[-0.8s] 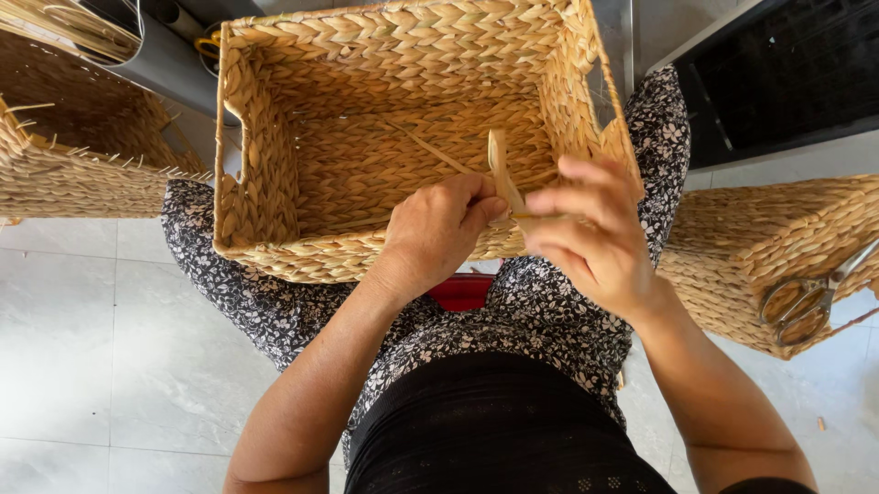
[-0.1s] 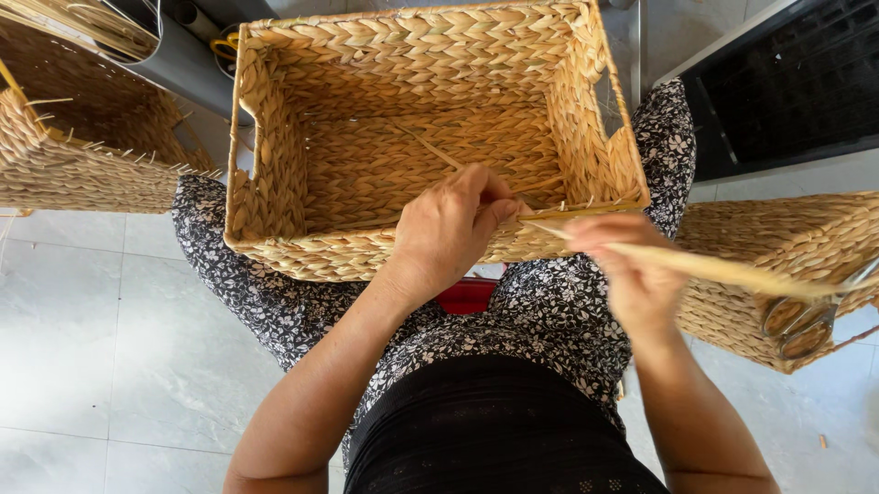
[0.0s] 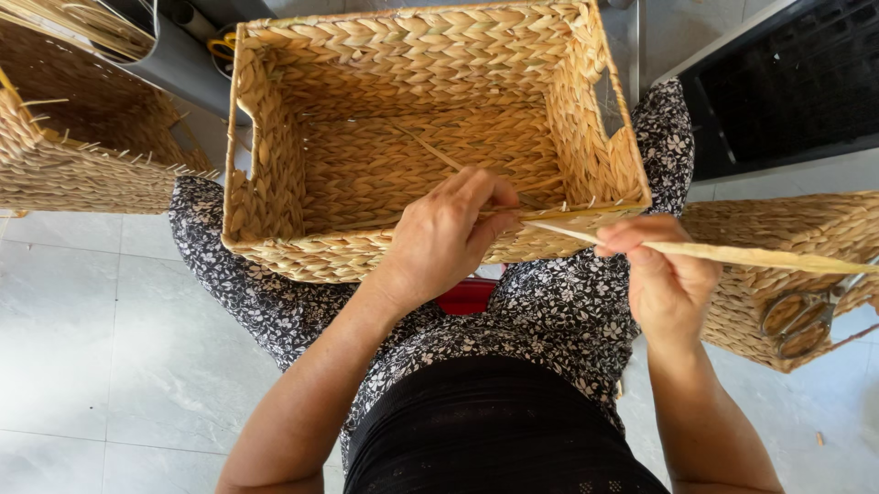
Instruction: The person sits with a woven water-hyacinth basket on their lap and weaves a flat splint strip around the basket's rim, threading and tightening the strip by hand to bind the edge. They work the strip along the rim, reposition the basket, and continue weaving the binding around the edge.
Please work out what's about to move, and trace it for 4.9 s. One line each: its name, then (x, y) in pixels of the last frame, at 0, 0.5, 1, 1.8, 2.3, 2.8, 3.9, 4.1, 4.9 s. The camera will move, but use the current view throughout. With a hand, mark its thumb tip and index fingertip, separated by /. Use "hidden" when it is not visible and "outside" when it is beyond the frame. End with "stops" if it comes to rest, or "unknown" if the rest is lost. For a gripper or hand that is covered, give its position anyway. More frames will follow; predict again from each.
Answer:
rectangular woven water-hyacinth basket: (429, 141) (426, 140) (426, 145) (427, 147) (425, 149) (426, 150) (434, 151) (431, 151) (421, 158)
flat tan splint strip: (673, 248) (569, 347) (526, 98) (522, 152) (518, 173) (517, 195) (626, 315) (539, 150) (548, 164)
left hand: (512, 220)/(499, 208) (495, 230)/(519, 209) (519, 228)/(502, 212) (518, 228)/(500, 213) (508, 233)/(500, 209) (516, 221)/(497, 212) (512, 230)/(523, 217) (527, 228)/(515, 221) (530, 231)/(513, 223)
right hand: (634, 245)/(616, 243) (518, 312)/(514, 300) (525, 78)/(513, 78) (529, 123)/(510, 125) (519, 159)/(506, 156) (517, 255)/(532, 246) (571, 291)/(564, 279) (529, 167)/(524, 152) (557, 146)/(537, 136)

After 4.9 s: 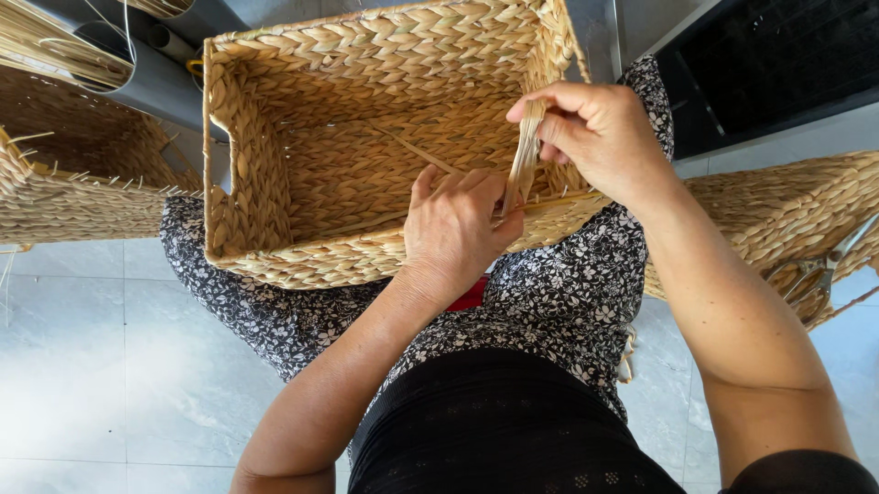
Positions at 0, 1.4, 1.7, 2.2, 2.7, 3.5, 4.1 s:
flat tan splint strip: (527, 140) (582, 253) (551, 264) (599, 280) (549, 90) (520, 146) (519, 173)
left hand: (516, 209)/(498, 202) (508, 195)/(496, 199) (508, 193)/(493, 198) (506, 214)/(509, 201) (504, 214)/(512, 203) (510, 214)/(495, 206) (511, 214)/(495, 196)
right hand: (535, 121)/(514, 112) (643, 293)/(645, 283) (567, 234)/(554, 226) (571, 265)/(563, 259) (532, 109)/(537, 65) (517, 132)/(514, 119) (516, 163)/(507, 148)

